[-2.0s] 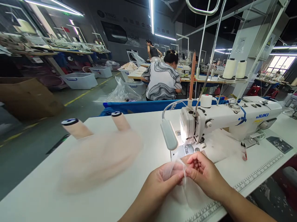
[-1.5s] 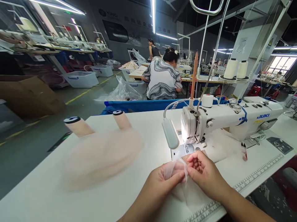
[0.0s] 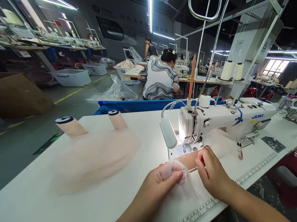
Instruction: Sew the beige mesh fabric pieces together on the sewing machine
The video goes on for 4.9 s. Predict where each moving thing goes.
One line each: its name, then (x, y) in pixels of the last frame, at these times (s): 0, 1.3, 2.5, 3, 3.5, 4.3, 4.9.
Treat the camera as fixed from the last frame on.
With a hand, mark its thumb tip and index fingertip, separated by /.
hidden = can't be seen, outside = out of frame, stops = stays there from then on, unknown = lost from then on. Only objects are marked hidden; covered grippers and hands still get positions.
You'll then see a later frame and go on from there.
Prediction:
sheer beige mesh fabric piece: (182, 178) (187, 185) (186, 184) (187, 181) stops
left hand: (184, 171)/(178, 185) (191, 192)/(190, 198) (191, 179)/(182, 192) (189, 177)/(186, 191) (190, 182)/(186, 192) (185, 191)/(183, 198) (189, 182)/(186, 194)
right hand: (200, 160)/(200, 167) (200, 187)/(179, 179) (179, 196)/(182, 185) (182, 186)/(185, 187) (184, 187)/(187, 189) unknown

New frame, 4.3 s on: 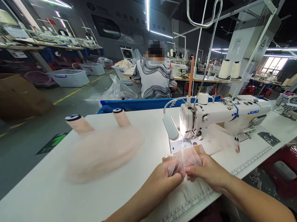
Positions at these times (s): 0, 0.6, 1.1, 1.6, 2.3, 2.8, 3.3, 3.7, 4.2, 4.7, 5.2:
sheer beige mesh fabric piece: (185, 168) (186, 168) (187, 168) (185, 168) (185, 164) (190, 159) (188, 158) stops
left hand: (186, 177)/(184, 183) (190, 169)/(187, 181) (189, 166)/(185, 177) (190, 166)/(184, 177) (172, 172)/(184, 172) (180, 179)/(188, 166) (190, 177)/(182, 161) (188, 179)/(182, 161) (190, 175)/(185, 163) (189, 186)/(187, 155) (184, 179)/(185, 163)

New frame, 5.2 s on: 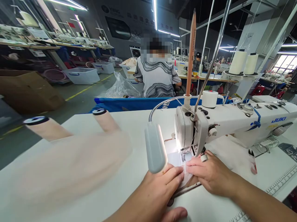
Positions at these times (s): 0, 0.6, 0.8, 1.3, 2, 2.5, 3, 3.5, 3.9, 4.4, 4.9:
sheer beige mesh fabric piece: (187, 176) (187, 175) (186, 174) (187, 173) (187, 173) (186, 171) (185, 168) (184, 165) (184, 164) (184, 164) (183, 173)
left hand: (181, 212)/(183, 186) (179, 199)/(184, 179) (180, 203)/(181, 184) (180, 197)/(183, 178) (179, 199)/(183, 184) (178, 191)/(184, 181) (179, 184)/(182, 176) (176, 181)/(181, 171) (176, 181)/(182, 169) (176, 181)/(182, 169) (177, 180)/(167, 187)
right hand: (198, 172)/(187, 177) (198, 172)/(185, 175) (198, 172)/(186, 176) (200, 170)/(187, 171) (199, 172)/(187, 175) (199, 171)/(186, 173) (200, 170)/(189, 173) (200, 168)/(187, 164) (199, 166)/(186, 162) (199, 166)/(186, 161) (199, 172)/(185, 172)

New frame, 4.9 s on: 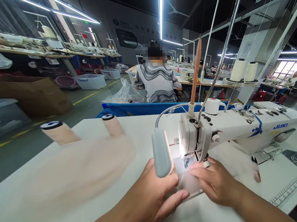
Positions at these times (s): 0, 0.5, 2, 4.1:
sheer beige mesh fabric piece: (186, 179) (191, 182) (188, 179) (187, 169)
left hand: (180, 186)/(170, 193) (178, 188)/(184, 191) (184, 201)/(185, 183) (178, 174)/(186, 179)
right hand: (202, 178)/(188, 178) (201, 182)/(192, 186) (196, 177)/(195, 185) (198, 174)/(190, 176)

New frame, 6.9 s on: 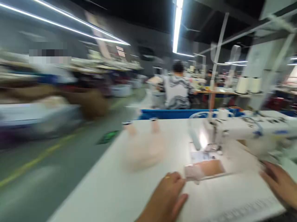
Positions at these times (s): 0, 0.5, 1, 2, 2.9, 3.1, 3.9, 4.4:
sheer beige mesh fabric piece: (190, 180) (192, 174) (183, 191) (179, 195) (182, 191) (183, 190) (191, 181) (196, 169)
orange and black thread snips: hidden hidden hidden (188, 191) (197, 184) (222, 166) (241, 156) (241, 156)
left hand: (183, 194)/(185, 189) (186, 196)/(186, 191) (172, 216)/(179, 193) (176, 218)/(179, 196) unknown

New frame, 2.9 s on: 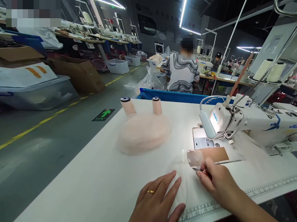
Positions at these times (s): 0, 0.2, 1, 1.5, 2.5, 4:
sheer beige mesh fabric piece: (186, 177) (187, 177) (195, 168) (200, 156) (203, 161) (207, 154)
orange and black thread snips: (200, 171) (226, 155) (246, 147) stops
right hand: (201, 171)/(204, 174) (225, 158)/(227, 158) (203, 182)/(205, 187) (204, 159)/(206, 156) (207, 156)/(209, 162) (211, 151)/(209, 154)

